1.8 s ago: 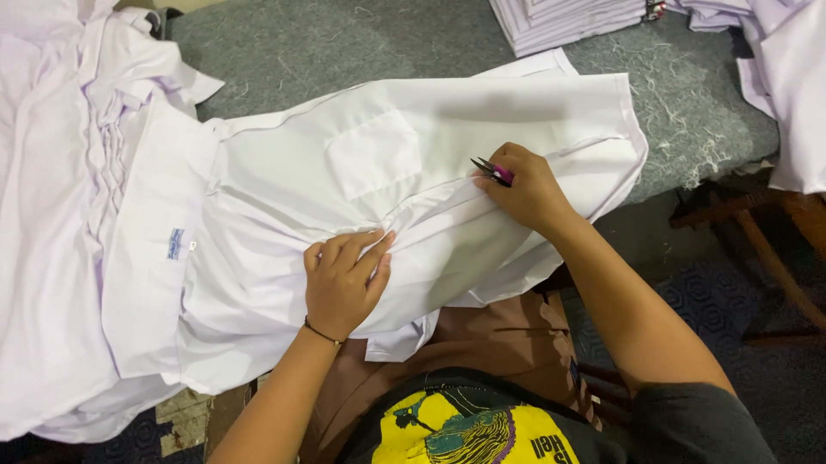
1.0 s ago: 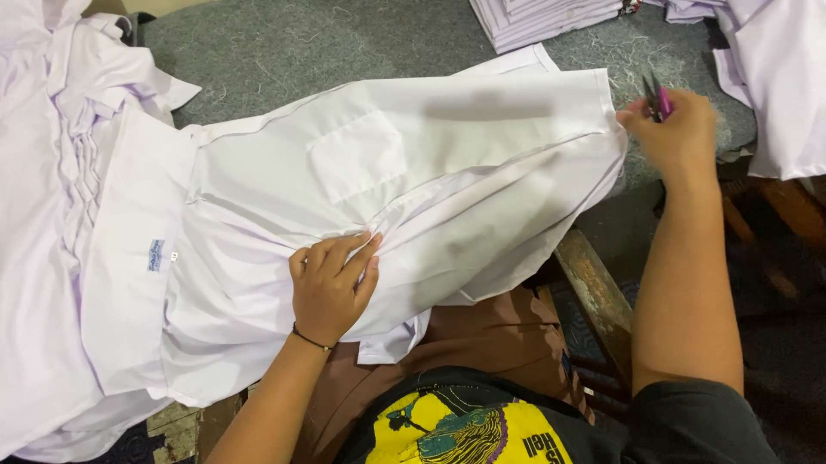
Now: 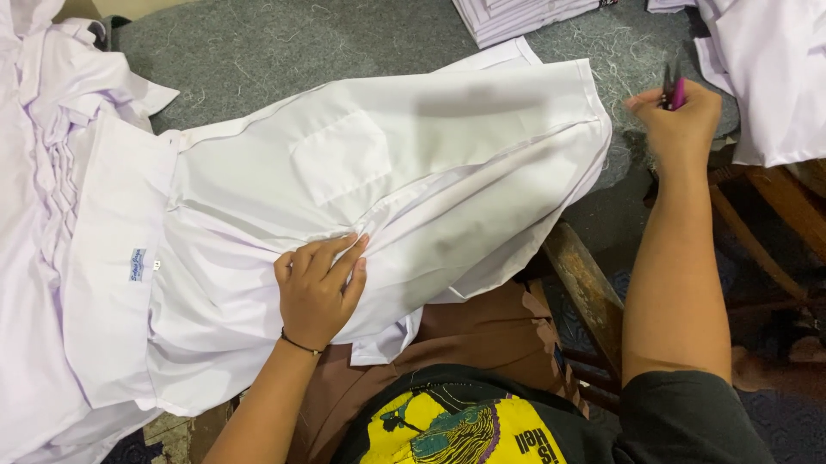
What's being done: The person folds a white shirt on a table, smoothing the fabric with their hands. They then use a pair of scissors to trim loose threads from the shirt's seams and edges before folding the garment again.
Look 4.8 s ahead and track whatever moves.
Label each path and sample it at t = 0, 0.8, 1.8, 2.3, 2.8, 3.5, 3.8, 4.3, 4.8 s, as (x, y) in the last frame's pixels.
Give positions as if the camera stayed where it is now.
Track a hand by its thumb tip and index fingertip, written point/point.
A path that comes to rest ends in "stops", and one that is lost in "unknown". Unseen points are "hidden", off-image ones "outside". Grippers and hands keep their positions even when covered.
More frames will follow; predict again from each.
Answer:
pink and black thread snips: (674, 89) (672, 87) (626, 104) (633, 99) (622, 104) (644, 92) (628, 89) hidden hidden
right hand: (632, 102)/(641, 103) (640, 92)/(641, 94) (595, 113)/(616, 132) (604, 106)/(639, 127) (593, 113)/(618, 133) (624, 90)/(628, 107) (621, 96)/(639, 74) (596, 64)/(595, 81) (563, 52)/(564, 54)

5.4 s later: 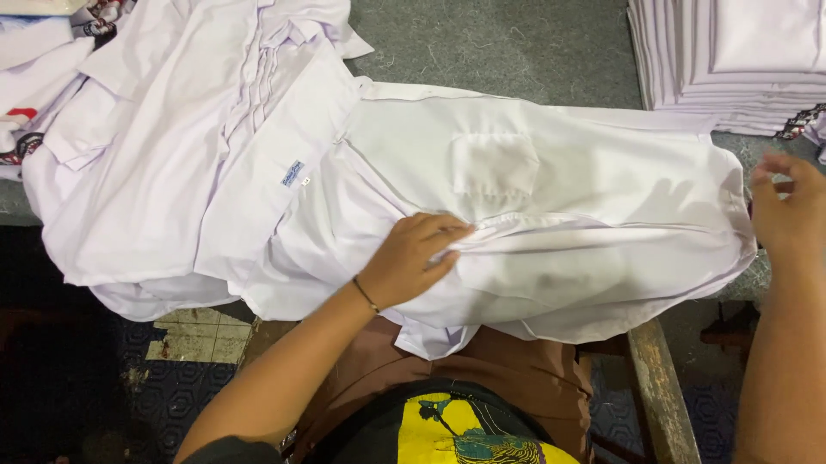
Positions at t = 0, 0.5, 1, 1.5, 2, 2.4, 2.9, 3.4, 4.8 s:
left hand: (455, 252)/(472, 232) (368, 211)/(379, 192) (445, 227)/(457, 200) (425, 210)/(433, 200) (412, 224)/(417, 196) (393, 230)/(400, 204) (401, 237)/(408, 209) (443, 213)/(442, 206) (416, 153)/(409, 153)
right hand: (761, 174)/(757, 163) (658, 231)/(650, 215) (603, 244)/(593, 223) (598, 237)/(594, 232) stops

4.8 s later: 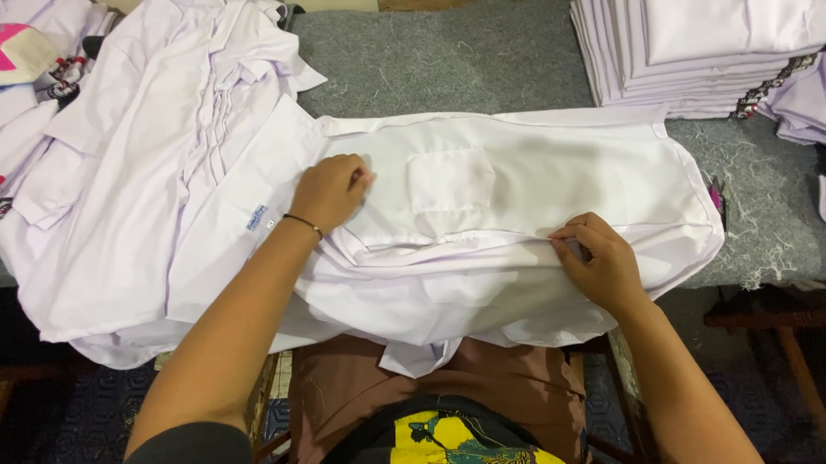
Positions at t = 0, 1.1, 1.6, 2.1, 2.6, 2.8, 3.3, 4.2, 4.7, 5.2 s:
white shirt with chest pocket: (443, 232) (429, 221) (418, 183) (412, 193) (408, 199) (405, 201) (417, 210) (440, 220) (446, 214) (438, 204)
left hand: (370, 178)/(364, 178) (276, 154)/(265, 151) (223, 38)/(212, 34) (287, 184)/(272, 138) (258, 230)/(274, 206) (235, 232)/(255, 195) (203, 243)/(242, 187) (265, 314)/(276, 278) (282, 180)/(277, 145) (209, 122)/(217, 110)
right hand: (557, 241)/(556, 239) (639, 213)/(638, 216) (643, 44)/(650, 47) (580, 188)/(610, 188) (548, 266)/(586, 279) (537, 271)/(573, 278) (661, 251)/(657, 265) (740, 198)/(730, 208) (696, 215)/(702, 214) (662, 232)/(679, 250)

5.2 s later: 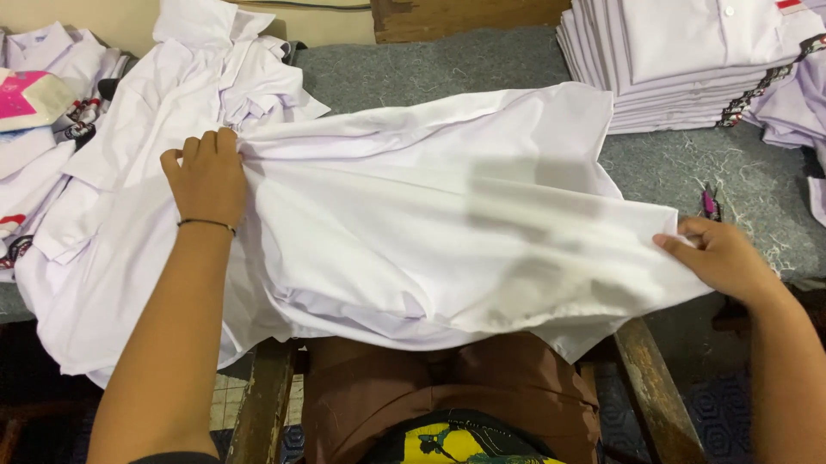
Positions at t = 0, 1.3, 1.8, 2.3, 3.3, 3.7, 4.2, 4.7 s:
white shirt with chest pocket: (441, 222) (417, 202) (418, 200) (426, 214) stops
left hand: (220, 155)/(227, 144) (322, 192)/(288, 124) (372, 311)/(375, 274) (320, 311)/(327, 301) (378, 240)/(372, 209) stops
right hand: (661, 238)/(679, 255) (578, 54)/(581, 58) (530, 191)/(529, 174) (656, 245)/(674, 259) (393, 268)/(384, 232) (573, 210)/(575, 187) (399, 274)/(394, 233) (611, 212)/(632, 185)

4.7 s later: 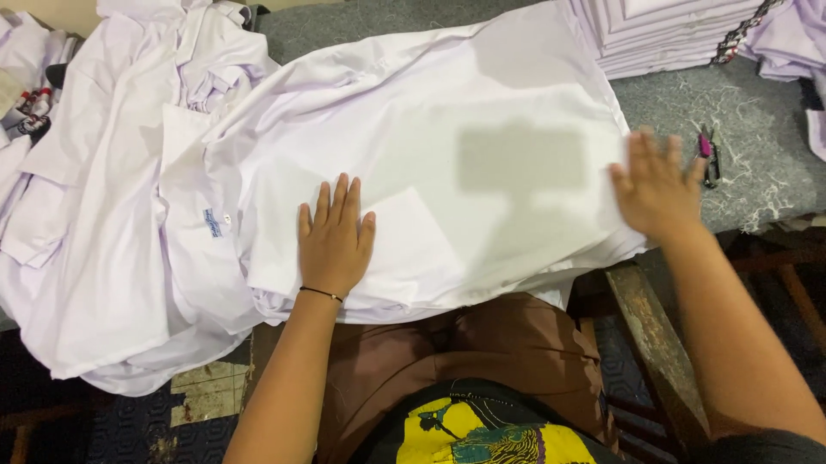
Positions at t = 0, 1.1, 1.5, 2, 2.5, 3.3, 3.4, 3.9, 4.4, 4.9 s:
right hand: (609, 164)/(629, 134) (554, 194)/(564, 155) (569, 193)/(584, 153) (585, 208)/(591, 170) (653, 187)/(665, 174) (637, 113)/(648, 117) (625, 112)/(636, 113) (585, 139)/(585, 125) (526, 230)/(527, 187) (585, 207)/(604, 168)

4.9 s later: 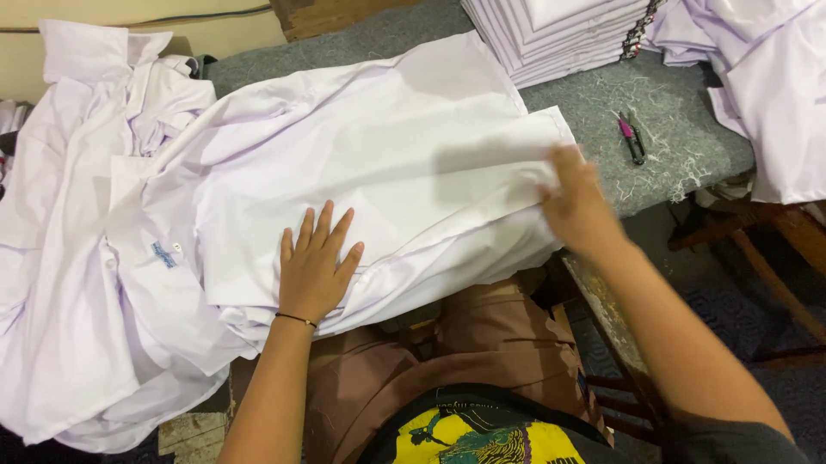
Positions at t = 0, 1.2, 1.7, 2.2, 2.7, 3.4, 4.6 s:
white shirt with chest pocket: (359, 200) (356, 193) (365, 212) (380, 240) stops
left hand: (361, 245)/(352, 214) (379, 279)/(380, 275) (388, 333)/(381, 334) (424, 369)/(445, 364) (351, 207)/(341, 177) (344, 182)/(342, 156) (335, 167)/(322, 145)
right hand: (530, 197)/(540, 159) (507, 223)/(499, 216) (536, 269)/(545, 277) (520, 273)/(511, 272) (431, 195)/(426, 160) (401, 167)/(397, 140) (418, 121)/(420, 102)

